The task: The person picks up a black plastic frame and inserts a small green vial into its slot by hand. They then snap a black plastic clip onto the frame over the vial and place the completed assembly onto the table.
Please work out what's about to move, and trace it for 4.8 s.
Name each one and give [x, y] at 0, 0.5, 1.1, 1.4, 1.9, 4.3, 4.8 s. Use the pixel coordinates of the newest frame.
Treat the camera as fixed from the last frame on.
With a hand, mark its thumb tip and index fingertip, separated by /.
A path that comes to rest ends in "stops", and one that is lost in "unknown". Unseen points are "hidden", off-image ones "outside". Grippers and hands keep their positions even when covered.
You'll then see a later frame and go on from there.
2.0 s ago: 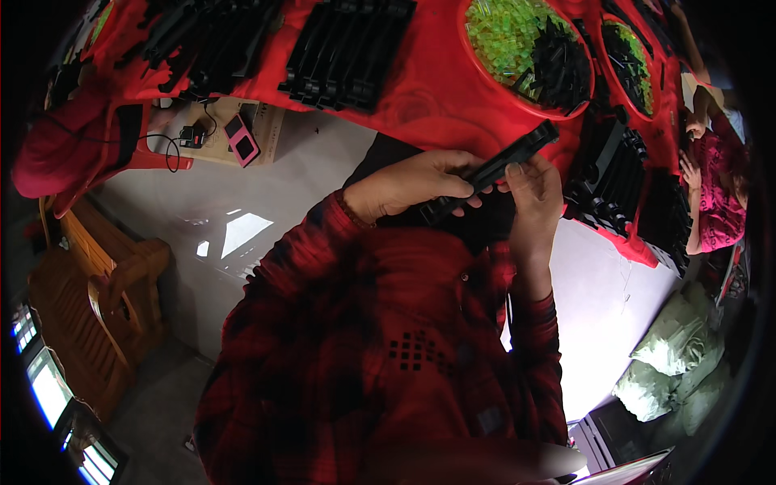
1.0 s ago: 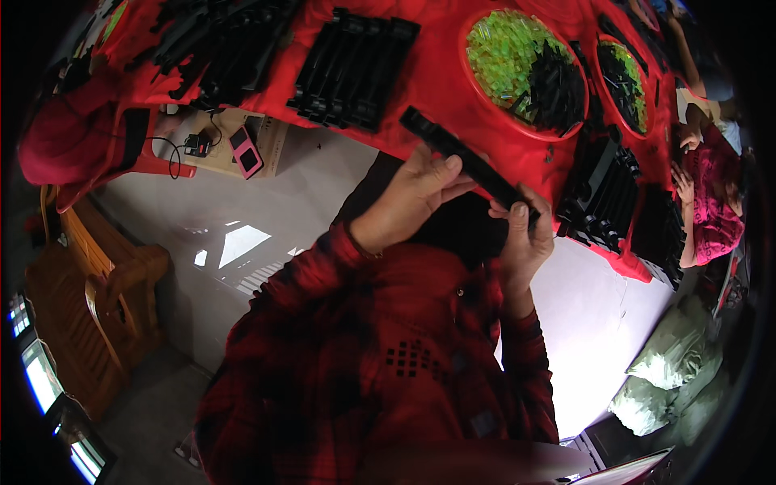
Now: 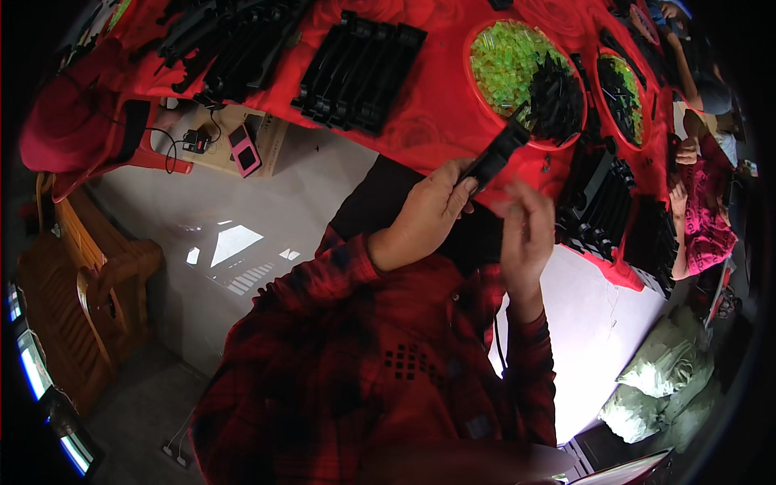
long black plastic frame: [483, 170] [488, 200] [496, 201] [492, 204] [490, 195] [503, 211] [498, 215]
left hand: [470, 178]/[476, 166] [484, 204]/[478, 198] [480, 218]/[493, 198] [471, 216]/[484, 190] [456, 165]/[481, 173] [495, 215]/[500, 214] [485, 217]/[488, 209]
right hand: [515, 207]/[517, 179] [541, 193]/[539, 159] [558, 176]/[543, 152] [555, 179]/[543, 157] [564, 185]/[549, 170] [565, 183]/[553, 158] [553, 204]/[553, 171]

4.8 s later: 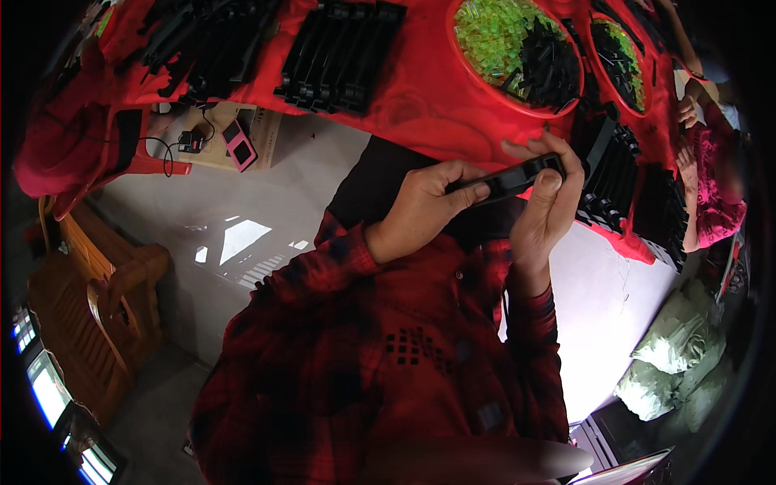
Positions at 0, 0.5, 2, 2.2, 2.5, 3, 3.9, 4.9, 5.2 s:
long black plastic frame: [495, 186] [490, 192] [475, 140] [467, 121] [483, 109] [495, 115] [495, 131] [467, 186] [456, 199]
left hand: [481, 190]/[484, 181] [481, 194]/[478, 190] [465, 159]/[485, 136] [461, 131]/[485, 119] [474, 125]/[489, 111] [485, 126]/[491, 122] [484, 148]/[487, 151] [446, 207]/[458, 189] [447, 209]/[462, 186]
right hand: [551, 170]/[549, 136] [533, 176]/[540, 148] [688, 64]/[634, 17] [642, 19]/outside [520, 71]/[525, 44] [536, 77]/[526, 52] [536, 93]/[528, 70] [502, 147]/[494, 122] [486, 154]/[476, 132]

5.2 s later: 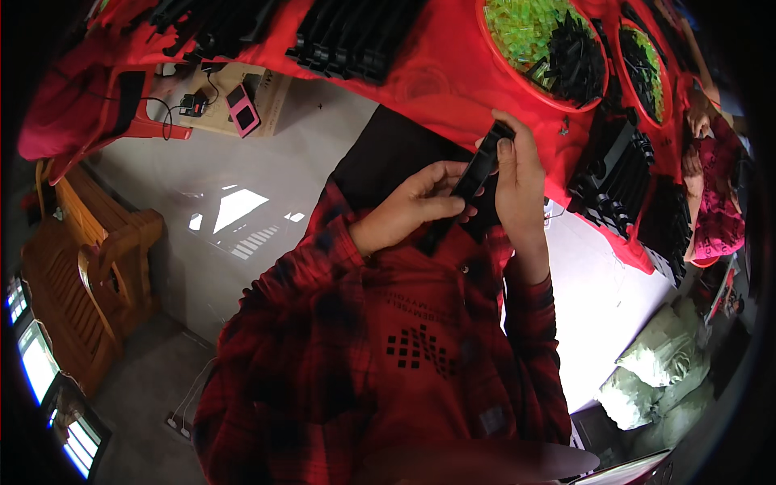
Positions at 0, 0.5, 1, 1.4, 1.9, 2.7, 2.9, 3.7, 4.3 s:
long black plastic frame: [469, 183] [458, 172] [453, 168] [455, 172] [456, 169] [464, 181] [479, 176] [491, 170] [486, 110]
left hand: [459, 192]/[475, 170] [456, 186]/[457, 156] [445, 176]/[446, 162] [449, 177]/[450, 170] [453, 172]/[452, 170] [459, 179]/[458, 182] [469, 182]/[476, 181] [475, 180]/[486, 169] [397, 92]/[445, 89]
right hand: [505, 140]/[496, 117] [470, 176]/[474, 165] [456, 177]/[460, 164] [458, 181]/[463, 170] [494, 167]/[516, 138] [492, 158]/[499, 133] [514, 144]/[519, 121] [540, 148]/[544, 126] [543, 161]/[557, 146]

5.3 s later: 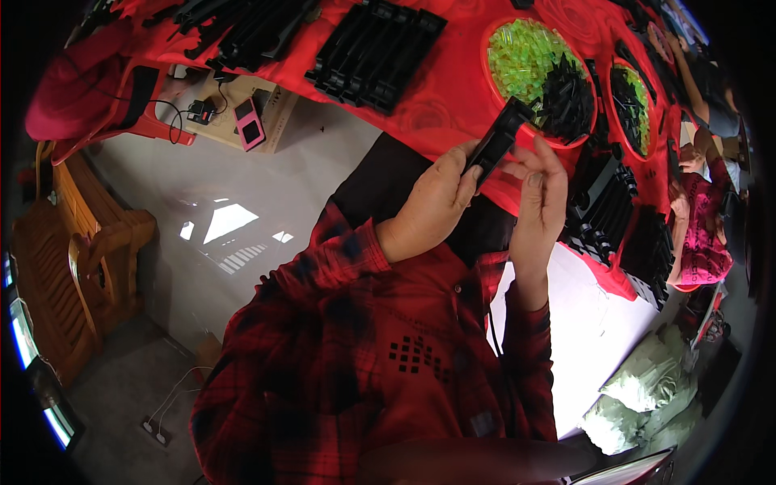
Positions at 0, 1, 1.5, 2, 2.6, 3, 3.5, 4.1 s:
long black plastic frame: [483, 159] [487, 177] [487, 181] [488, 181] [488, 184] [491, 188] [489, 168] [475, 149]
left hand: [474, 170]/[480, 146] [480, 179]/[481, 167] [482, 183]/[483, 177] [481, 186]/[487, 181] [480, 191]/[494, 174] [479, 202]/[500, 182] [410, 118]/[468, 136] [475, 168]/[487, 138]
right hand: [531, 174]/[537, 143] [525, 171]/[546, 136] [518, 180]/[544, 151] [522, 175]/[545, 148] [532, 172]/[551, 148] [541, 164]/[555, 142] [549, 185]/[567, 160] [493, 213]/[518, 200]

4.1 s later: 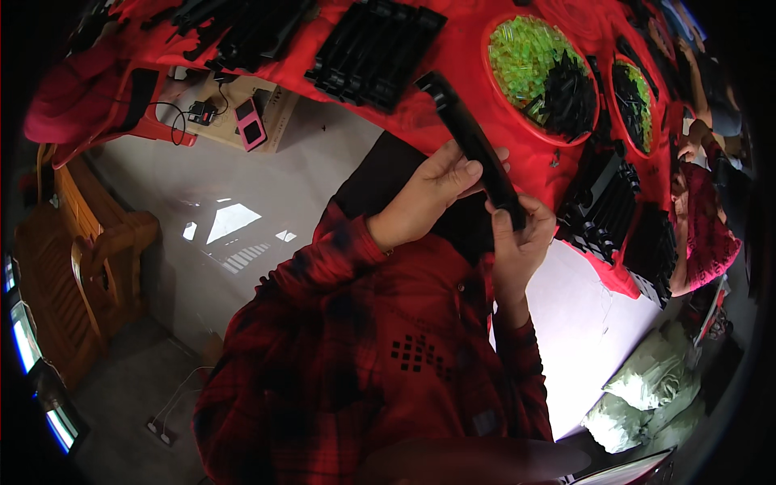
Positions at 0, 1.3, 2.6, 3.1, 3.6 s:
long black plastic frame: [477, 147] [489, 196] [492, 204] [486, 208] [493, 179]
left hand: [477, 166]/[489, 136] [484, 200]/[487, 196] [483, 208]/[481, 202] [480, 212]/[474, 206] [491, 176]/[483, 181]
right hand: [496, 212]/[520, 198] [541, 193]/[526, 165] [546, 194]/[535, 172] [520, 207]/[519, 183] [533, 152]/[525, 144]

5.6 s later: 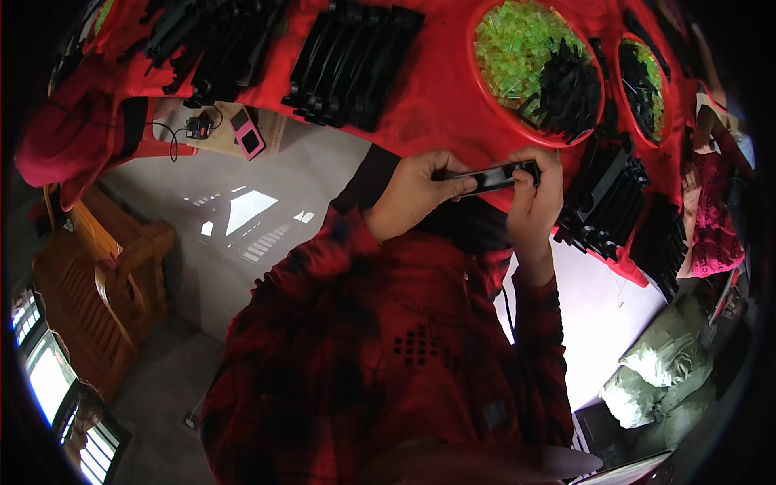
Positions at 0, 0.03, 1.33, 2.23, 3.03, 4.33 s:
long black plastic frame: [477, 182] [476, 184] [470, 173] [457, 158] [451, 154] [460, 153]
left hand: [472, 183]/[470, 178] [471, 185]/[469, 179] [459, 177]/[462, 176] [448, 158]/[451, 143] [443, 150]/[443, 141] [446, 150]/[446, 142]
right hand: [513, 165]/[520, 153] [511, 167]/[519, 155] [517, 154]/[514, 145] [521, 80]/[518, 67] [511, 126]/[508, 114] [467, 160]/[474, 151]

